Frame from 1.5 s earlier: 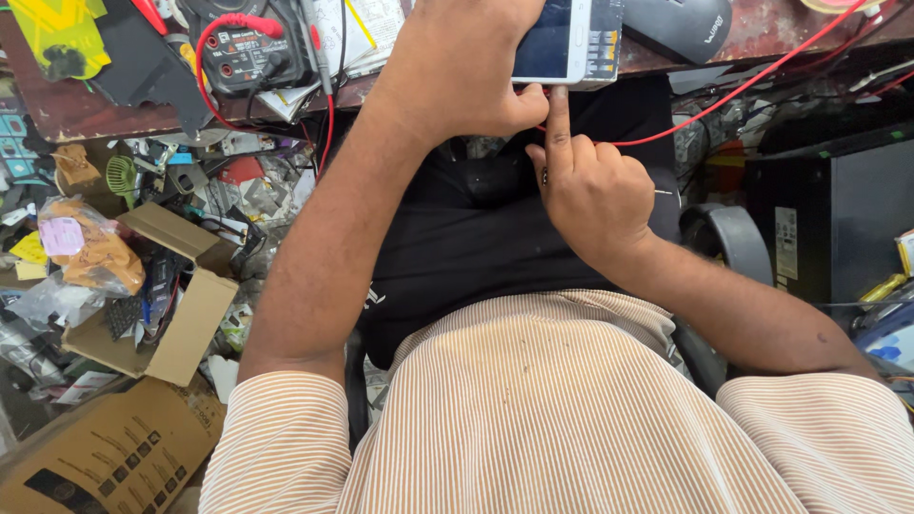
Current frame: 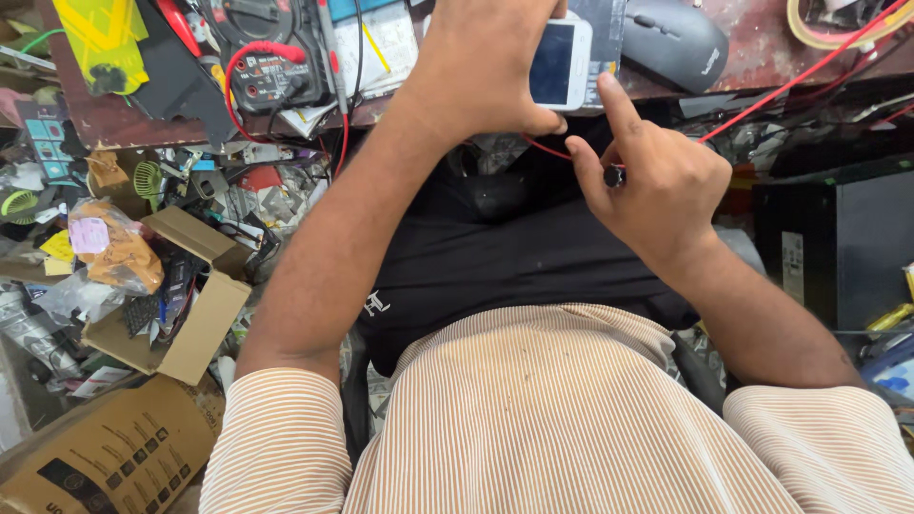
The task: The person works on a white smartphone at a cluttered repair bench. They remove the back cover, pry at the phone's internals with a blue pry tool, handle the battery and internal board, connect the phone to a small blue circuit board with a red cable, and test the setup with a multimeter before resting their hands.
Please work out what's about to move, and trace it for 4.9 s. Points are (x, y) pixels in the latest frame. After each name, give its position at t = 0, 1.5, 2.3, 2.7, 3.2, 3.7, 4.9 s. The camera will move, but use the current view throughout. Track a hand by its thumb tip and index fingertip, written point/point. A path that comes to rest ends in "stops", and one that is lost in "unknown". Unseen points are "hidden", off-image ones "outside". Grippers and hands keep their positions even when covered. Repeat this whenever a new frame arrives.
white smartphone: (550, 63) (541, 68) (539, 69) (542, 71) (545, 70) (535, 64) (524, 61)
black earbuds box: (603, 43) (622, 32) (621, 37) (627, 37) (640, 25) outside (554, 59)
blue screwdriver pry tool: (614, 176) hidden hidden hidden hidden (660, 64) (594, 88)
left hand: (552, 113)/(548, 21) (544, 117)/(544, 32) (539, 119)/(541, 32) (540, 118)/(546, 31) (552, 127)/(550, 28) (527, 126)/(514, 19) (475, 79)/(469, 77)
right hand: (573, 136)/(602, 73) (588, 123)/(590, 76) (586, 124)/(587, 85) (587, 121)/(592, 76) (597, 119)/(609, 65) (610, 51)/(607, 23) (565, 99)/(563, 45)

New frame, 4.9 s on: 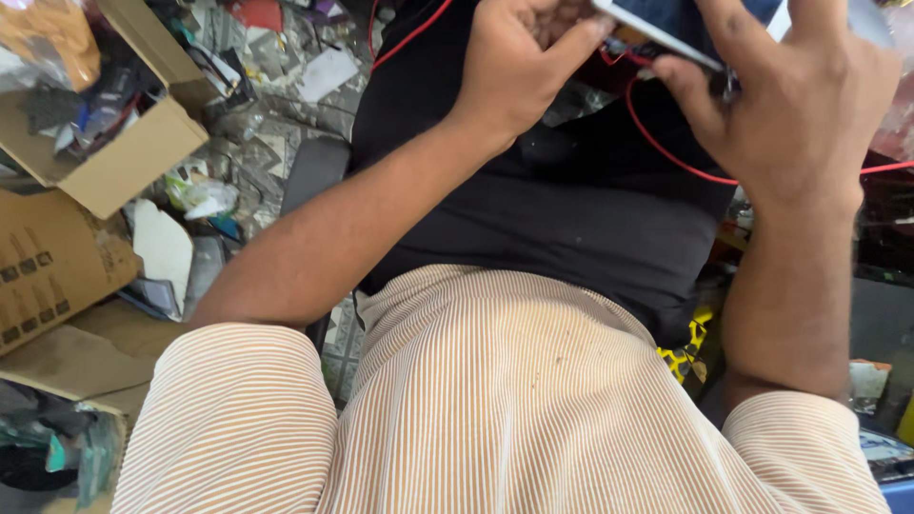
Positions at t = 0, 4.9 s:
white smartphone: (671, 23) (667, 63)
black earbuds box: (757, 36) (754, 8)
left hand: (604, 19)/(599, 12) (590, 88)/(659, 2)
right hand: (689, 86)/(727, 25) (719, 107)/outside

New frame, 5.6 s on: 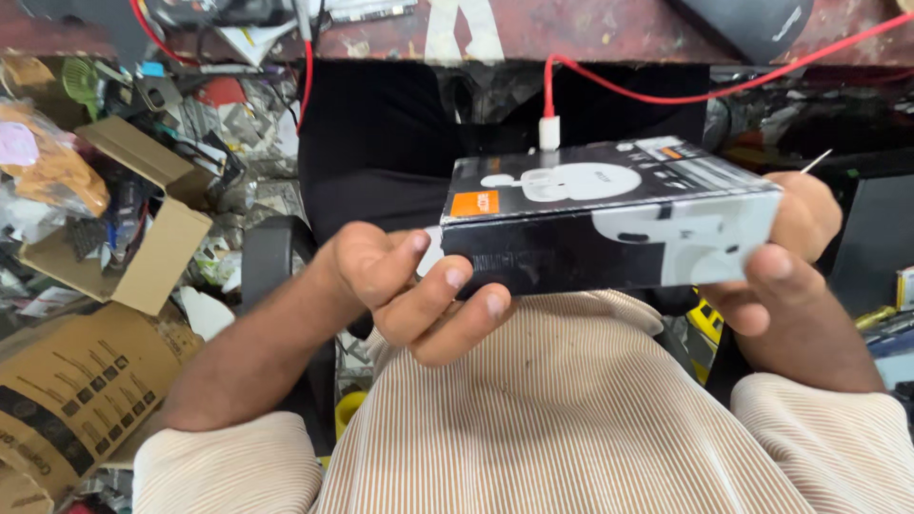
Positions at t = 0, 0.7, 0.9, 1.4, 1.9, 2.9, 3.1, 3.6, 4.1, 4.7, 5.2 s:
white smartphone: hidden hidden hidden hidden hidden (553, 138) (522, 37) (498, 37) (498, 40) (496, 47) (496, 50)
black earbuds box: (607, 214) (612, 221) (593, 226) (561, 228) (636, 176) (584, 46) outside outside stops
blue screwdriver pry tool: (814, 163) (840, 168) (848, 182) (830, 173) hidden hidden hidden outside outside outside outside
left hand: (493, 264)/(500, 263) (485, 258)/(486, 272) (473, 246)/(468, 267) (470, 272)/(459, 274) (486, 270)/(489, 288) (488, 164)/(488, 110) (488, 105)/outside (473, 119)/outside (461, 111)/outside (464, 114)/outside (463, 118)/outside
right hand: (678, 232)/(757, 196) (704, 255)/(797, 225) (706, 269)/(803, 244) (690, 233)/(789, 205) (664, 174)/(756, 136) (645, 112)/outside (614, 93)/outside outside outside outside outside

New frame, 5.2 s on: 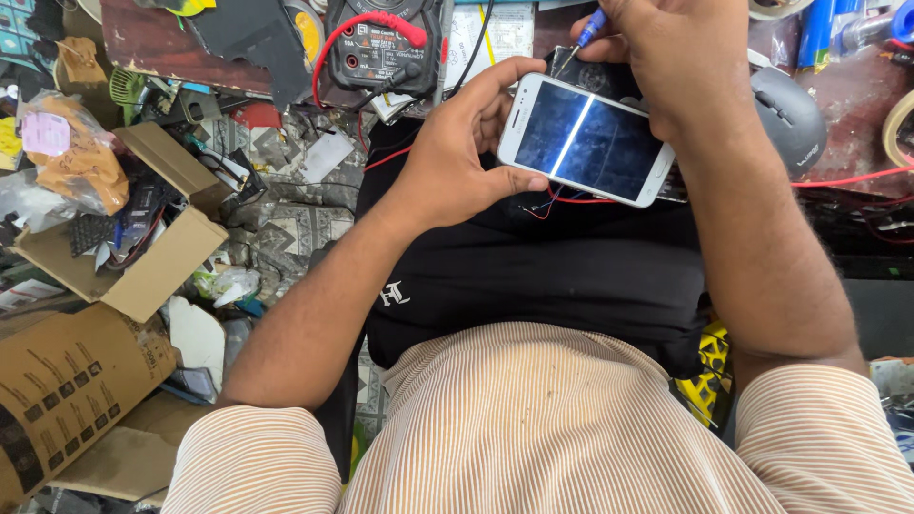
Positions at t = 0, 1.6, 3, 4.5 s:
white smartphone: (586, 140) (586, 150) (564, 133) (579, 143)
blue screwdriver pry tool: (588, 31) hidden (568, 75) (628, 269)
left hand: (545, 188)/(541, 63) (542, 201)/(527, 86) (532, 192)/(519, 97) (528, 176)/(535, 125)
right hand: outside (611, 62)/(634, 43) (553, 183)/(570, 79) (601, 296)/(615, 270)

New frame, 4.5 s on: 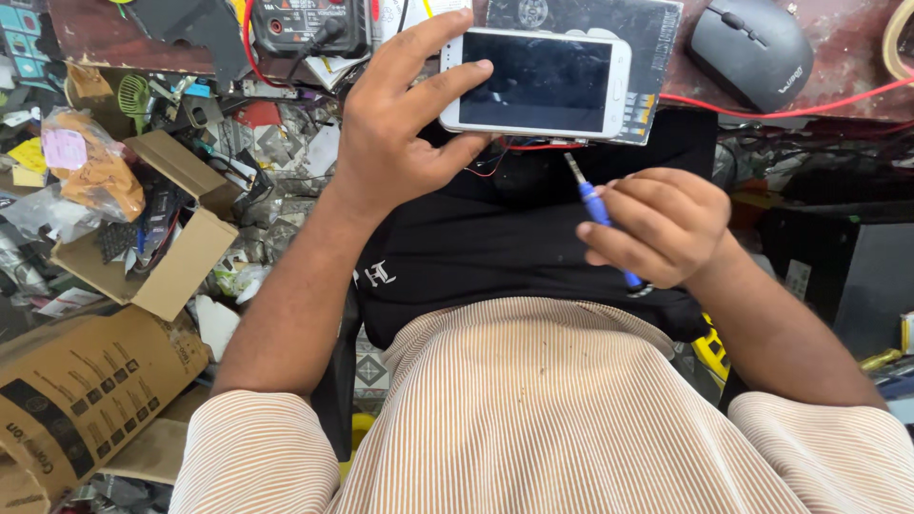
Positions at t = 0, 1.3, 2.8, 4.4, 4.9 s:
white smartphone: (534, 83) (579, 21) (571, 32) hidden hidden
blue screwdriver pry tool: (600, 214) (698, 54) (633, 54) (620, 67) (592, 93)
left hand: (489, 126)/(482, 67) (507, 15)/outside (504, 18)/(505, 19) unknown
right hand: (574, 247)/(585, 217) (669, 69)/outside (588, 78)/(664, 6) (583, 76)/(645, 23) (581, 75)/(619, 51)

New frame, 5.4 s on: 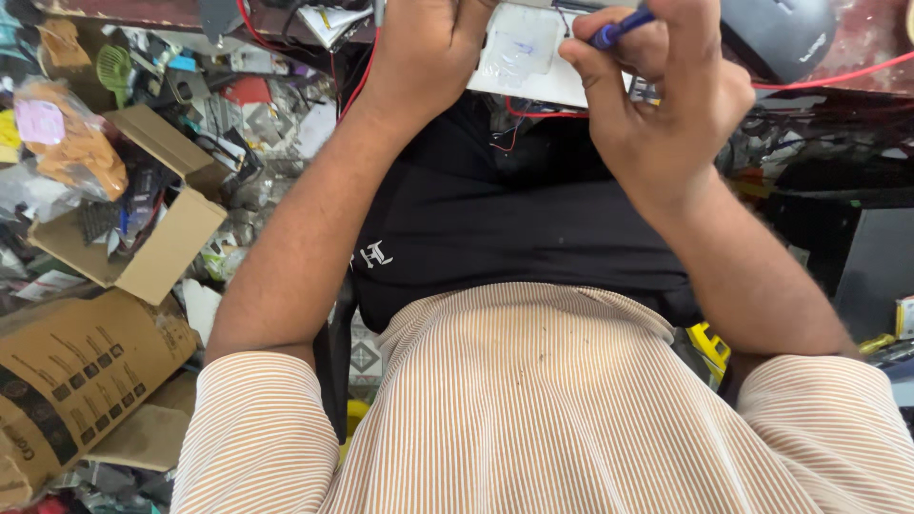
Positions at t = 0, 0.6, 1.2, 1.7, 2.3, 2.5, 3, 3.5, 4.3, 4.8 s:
white smartphone: (578, 4) (595, 8) (545, 48) (548, 38) (542, 42) (548, 42) (549, 45) (549, 40) (572, 40) (566, 39)
blue screwdriver pry tool: (623, 27) (723, 28) (658, 105) (646, 118) (637, 131) (636, 134) (636, 134) (615, 148) (631, 132) (636, 129)
right hand: (589, 46)/outside (651, 62)/(684, 18) (606, 113)/(608, 64) (600, 108)/(599, 66) (591, 113)/(598, 60) (583, 110)/(599, 55) (583, 115)/(595, 59) (579, 100)/(597, 58) (589, 97)/(621, 29) (577, 93)/(623, 23)

